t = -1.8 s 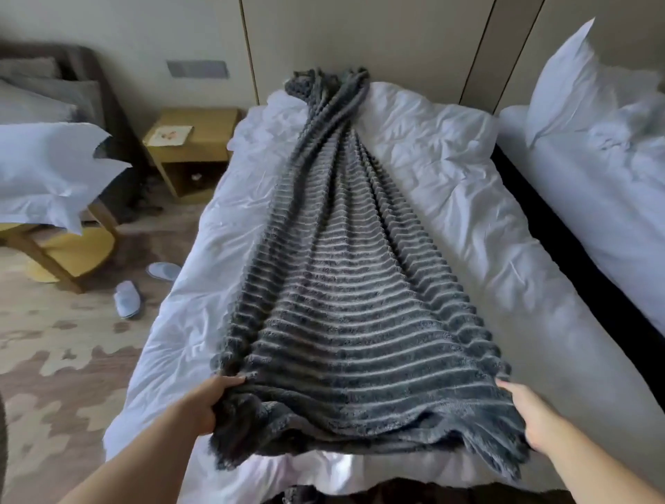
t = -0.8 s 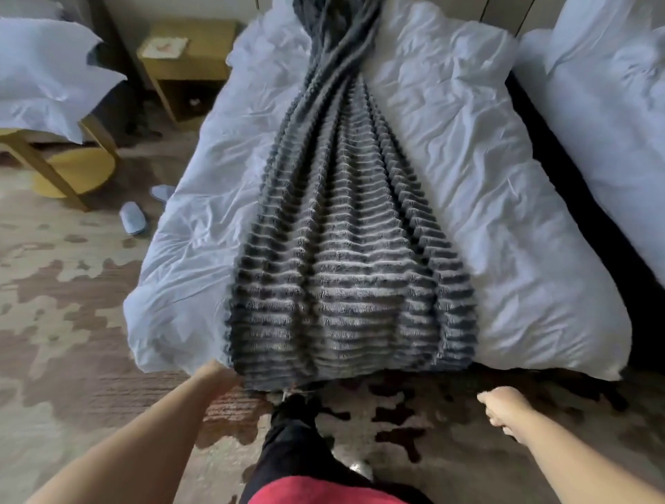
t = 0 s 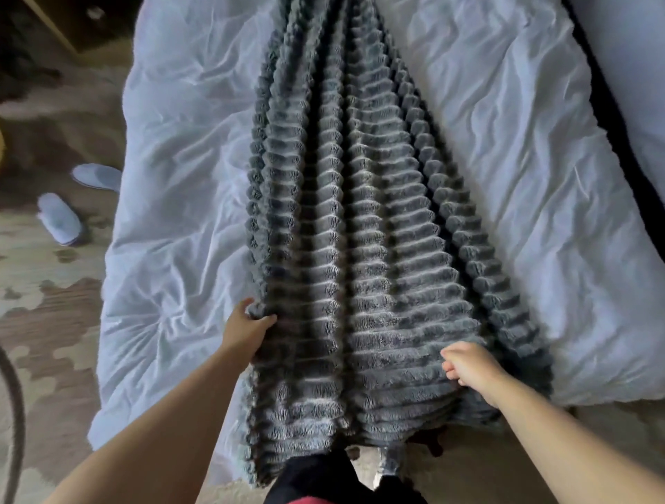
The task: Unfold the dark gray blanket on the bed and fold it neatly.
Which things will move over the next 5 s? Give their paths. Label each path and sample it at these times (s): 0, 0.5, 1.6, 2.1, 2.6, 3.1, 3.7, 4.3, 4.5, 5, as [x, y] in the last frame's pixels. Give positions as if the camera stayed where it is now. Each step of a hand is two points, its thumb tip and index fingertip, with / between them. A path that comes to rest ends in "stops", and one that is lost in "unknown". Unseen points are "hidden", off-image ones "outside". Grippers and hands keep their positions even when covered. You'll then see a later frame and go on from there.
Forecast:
dark gray ribbed blanket: [369, 255] [377, 231] [362, 240] [358, 180] [370, 171] [422, 161] [434, 280] [400, 300] [402, 279] [378, 215]
left hand: [276, 316]/[255, 299] [308, 302]/[316, 326] [268, 268]/[260, 286] [283, 193]/[267, 191] [234, 182]/[234, 189] [234, 83]/[260, 82] [285, 264]/[275, 267] [297, 351]/[286, 347] [307, 290]/[299, 282] [335, 252]/[326, 250]
right hand: [444, 352]/[439, 359] [323, 273]/[327, 283] [389, 267]/[382, 270] [435, 174]/[446, 167] [489, 153]/[491, 150] [601, 37]/[571, 55] [575, 229]/[586, 226] [515, 330]/[514, 327] [490, 277]/[496, 283] [336, 214]/[350, 222]

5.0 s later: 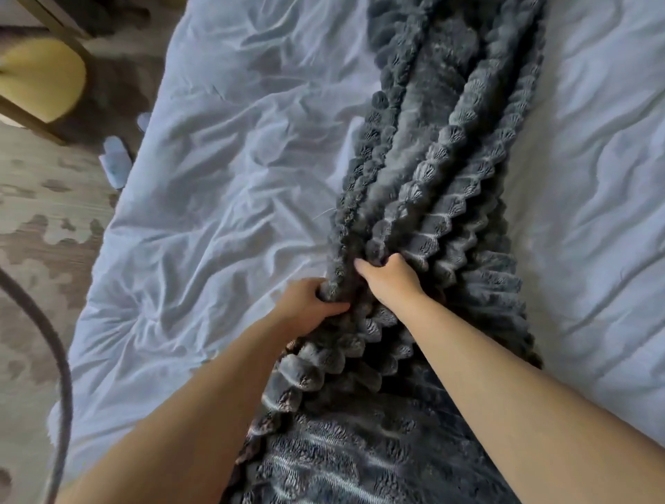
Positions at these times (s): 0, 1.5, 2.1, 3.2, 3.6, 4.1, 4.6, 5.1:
dark gray ribbed blanket: [416, 270] [423, 307] [434, 277] [532, 432] [449, 391] [415, 374] [434, 311] [409, 308]
left hand: [343, 306]/[333, 298] [306, 242]/[307, 270] [332, 165]/[335, 204] outside/[29, 40] unknown
right hand: [357, 258]/[376, 269] [535, 265]/[528, 268] [570, 159]/[544, 176] unknown

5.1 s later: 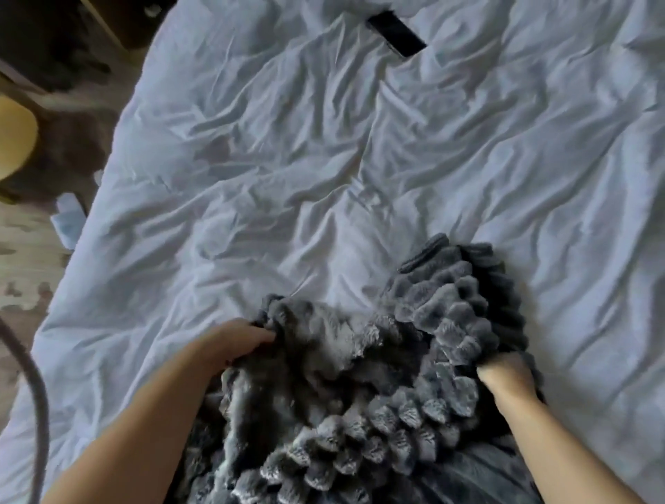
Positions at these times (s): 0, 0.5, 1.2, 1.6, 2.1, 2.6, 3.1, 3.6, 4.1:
dark gray ribbed blanket: [364, 405] [389, 401] outside hidden hidden hidden hidden hidden outside
left hand: [271, 338]/[263, 347] [345, 359]/[313, 377] [312, 481]/outside unknown
right hand: [482, 360]/[489, 367] [403, 326]/[413, 303] [508, 503]/outside unknown

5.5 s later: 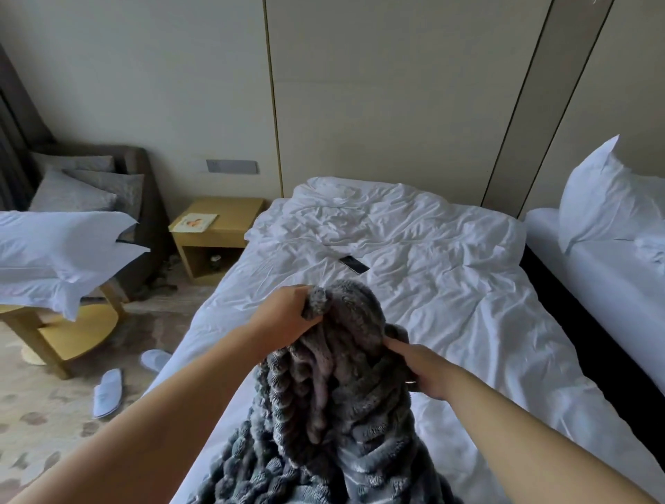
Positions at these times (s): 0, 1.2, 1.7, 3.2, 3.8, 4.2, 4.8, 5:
dark gray ribbed blanket: [332, 416] [380, 312] [360, 453] [347, 413] [360, 308] [360, 346] [347, 397] [350, 418]
left hand: [319, 310]/[314, 314] [211, 185]/[197, 181] [246, 296]/[239, 298] [296, 320]/[311, 322] [312, 275]/[306, 286] [306, 362]/[301, 383] [261, 464]/[259, 462] [266, 345]/[268, 343]
right hand: [376, 345]/[379, 361] [573, 188]/[563, 180] [512, 328]/[506, 322] [419, 366]/[415, 364] [415, 284]/[414, 289] [429, 411]/[441, 427] [430, 484]/[434, 502] [445, 417]/[454, 428]

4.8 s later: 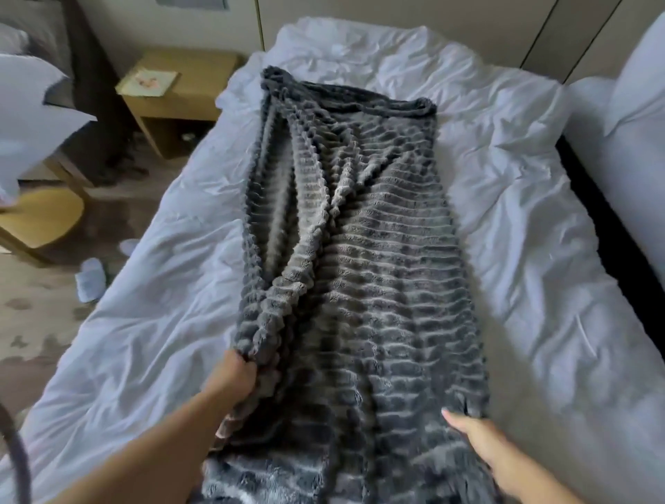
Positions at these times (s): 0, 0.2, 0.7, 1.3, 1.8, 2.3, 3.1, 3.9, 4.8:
dark gray ribbed blanket: [348, 296] [353, 321] [344, 345] [330, 294] [339, 287] [344, 298] [309, 503] outside hidden
left hand: [247, 364]/[245, 361] [241, 234]/[245, 232] [234, 436]/[207, 432] [246, 252]/[236, 254] [237, 402]/[208, 404] [224, 440]/[222, 464] outside outside unknown
right hand: [442, 389]/[441, 401] [470, 322]/[475, 332] [431, 466]/[459, 470] [415, 248]/[429, 265] [467, 393]/[467, 387] [473, 368]/[481, 363] outside unknown

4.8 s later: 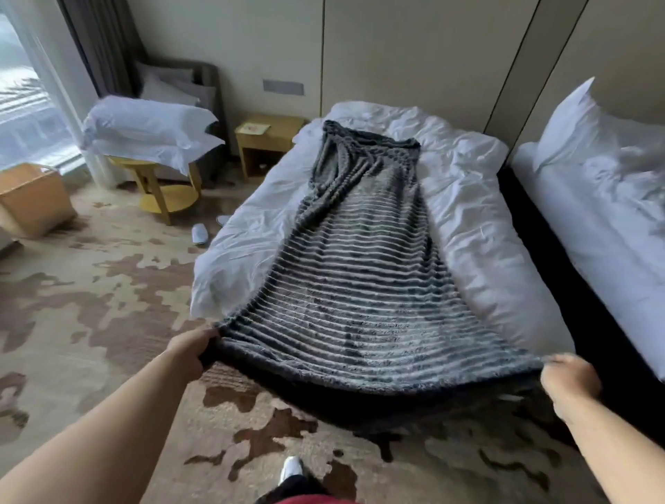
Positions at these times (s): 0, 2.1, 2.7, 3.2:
dark gray ribbed blanket: [369, 291] [368, 211] [367, 231] [369, 238]
left hand: [221, 334]/[218, 328] [280, 218]/[276, 218] [309, 244]/[313, 245] [308, 240]/[304, 235]
right hand: [556, 371]/[543, 362] [466, 246]/[463, 240] [409, 261]/[411, 261] [428, 252]/[425, 255]

